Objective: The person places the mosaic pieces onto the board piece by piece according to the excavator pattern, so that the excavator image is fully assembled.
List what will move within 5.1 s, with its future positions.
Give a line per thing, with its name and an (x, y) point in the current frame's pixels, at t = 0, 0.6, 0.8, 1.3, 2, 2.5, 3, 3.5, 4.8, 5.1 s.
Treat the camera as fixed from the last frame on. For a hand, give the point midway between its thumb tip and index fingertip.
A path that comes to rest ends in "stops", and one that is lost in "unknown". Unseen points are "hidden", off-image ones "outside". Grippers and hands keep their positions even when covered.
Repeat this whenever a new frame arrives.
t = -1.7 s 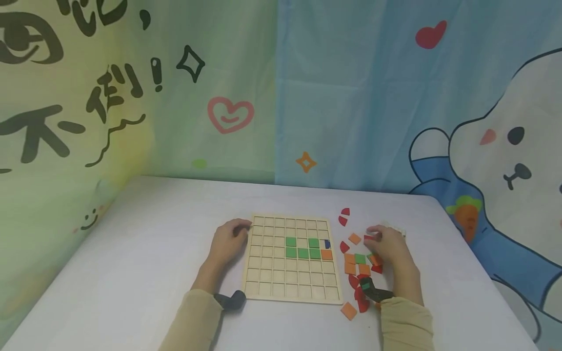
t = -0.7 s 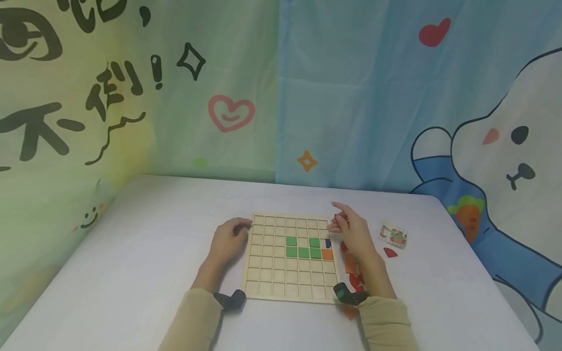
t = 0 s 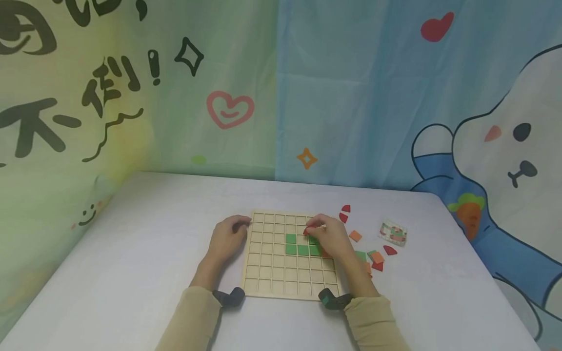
red quarter-circle tile: (345, 244) (345, 244) (345, 244) (345, 244) (345, 244) (345, 244) (344, 242) (345, 239) (336, 225) (296, 254)
right hand: (312, 227) (307, 234) (307, 235) (306, 236) (319, 226) (358, 236) (345, 241) (344, 240) (338, 226) (303, 249)

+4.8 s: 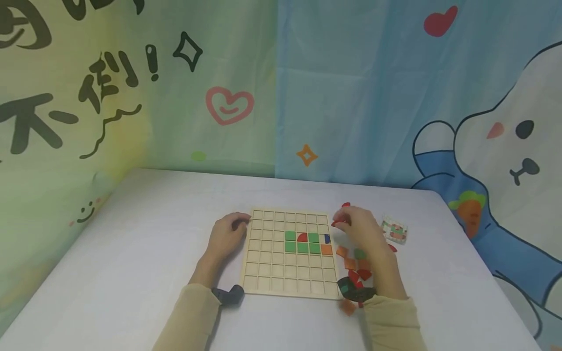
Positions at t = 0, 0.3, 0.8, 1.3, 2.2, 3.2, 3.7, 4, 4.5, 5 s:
red quarter-circle tile: (336, 223) (295, 252) (291, 261) stops
orange square tile: (356, 233) (356, 233) (356, 233) (356, 233) hidden (355, 234) (349, 230) (341, 225) (309, 257) (305, 260)
right hand: (338, 224) (303, 247) (298, 254) (299, 254) (335, 232) (357, 232) (352, 225) (345, 221) (315, 251) (311, 256)

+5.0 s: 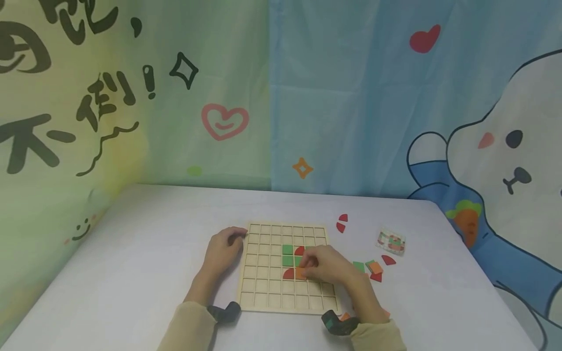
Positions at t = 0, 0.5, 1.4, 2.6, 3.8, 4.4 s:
orange square tile: hidden hidden (341, 264) (334, 254) (313, 273) (313, 273)
right hand: (308, 268) (308, 268) (341, 258) (335, 252) (320, 267) (342, 233)

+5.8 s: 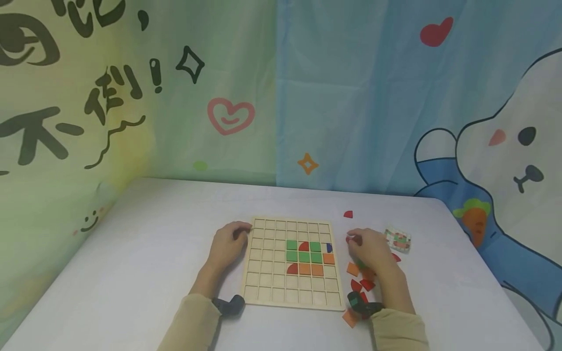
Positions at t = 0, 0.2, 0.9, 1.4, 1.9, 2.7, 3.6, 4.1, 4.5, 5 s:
red quarter-circle tile: (350, 239) (351, 238) (331, 262) (329, 269) stops
red quarter-circle tile: (349, 214) (349, 214) (349, 214) (349, 214) (349, 214) (349, 214) (349, 214) (348, 214) (349, 222) (349, 231)
right hand: (353, 237) (355, 235) (337, 260) (339, 266) (338, 267) (337, 266) (371, 228) (351, 223) (349, 225) (350, 231)

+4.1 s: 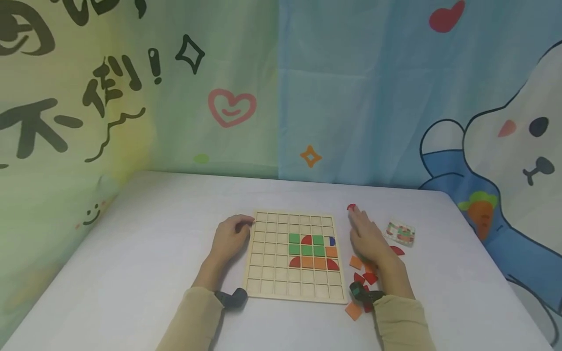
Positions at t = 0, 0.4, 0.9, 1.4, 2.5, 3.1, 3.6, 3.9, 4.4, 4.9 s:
red quarter-circle tile: (351, 208) (353, 216) (352, 225) (353, 233) (338, 272) (334, 276) stops
right hand: (354, 217) (352, 219) (353, 225) (355, 235) (345, 267) (344, 273) (344, 273) (344, 273) (344, 269) (348, 266)

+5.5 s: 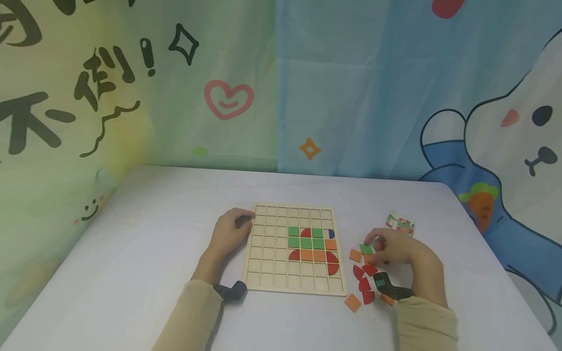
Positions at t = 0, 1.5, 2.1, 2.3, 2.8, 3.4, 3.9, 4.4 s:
orange square tile: (355, 255) (334, 242) (322, 265) stops
right hand: (369, 252) (343, 238) (329, 257) (329, 259) (328, 261) (342, 249) (384, 245) (386, 247)

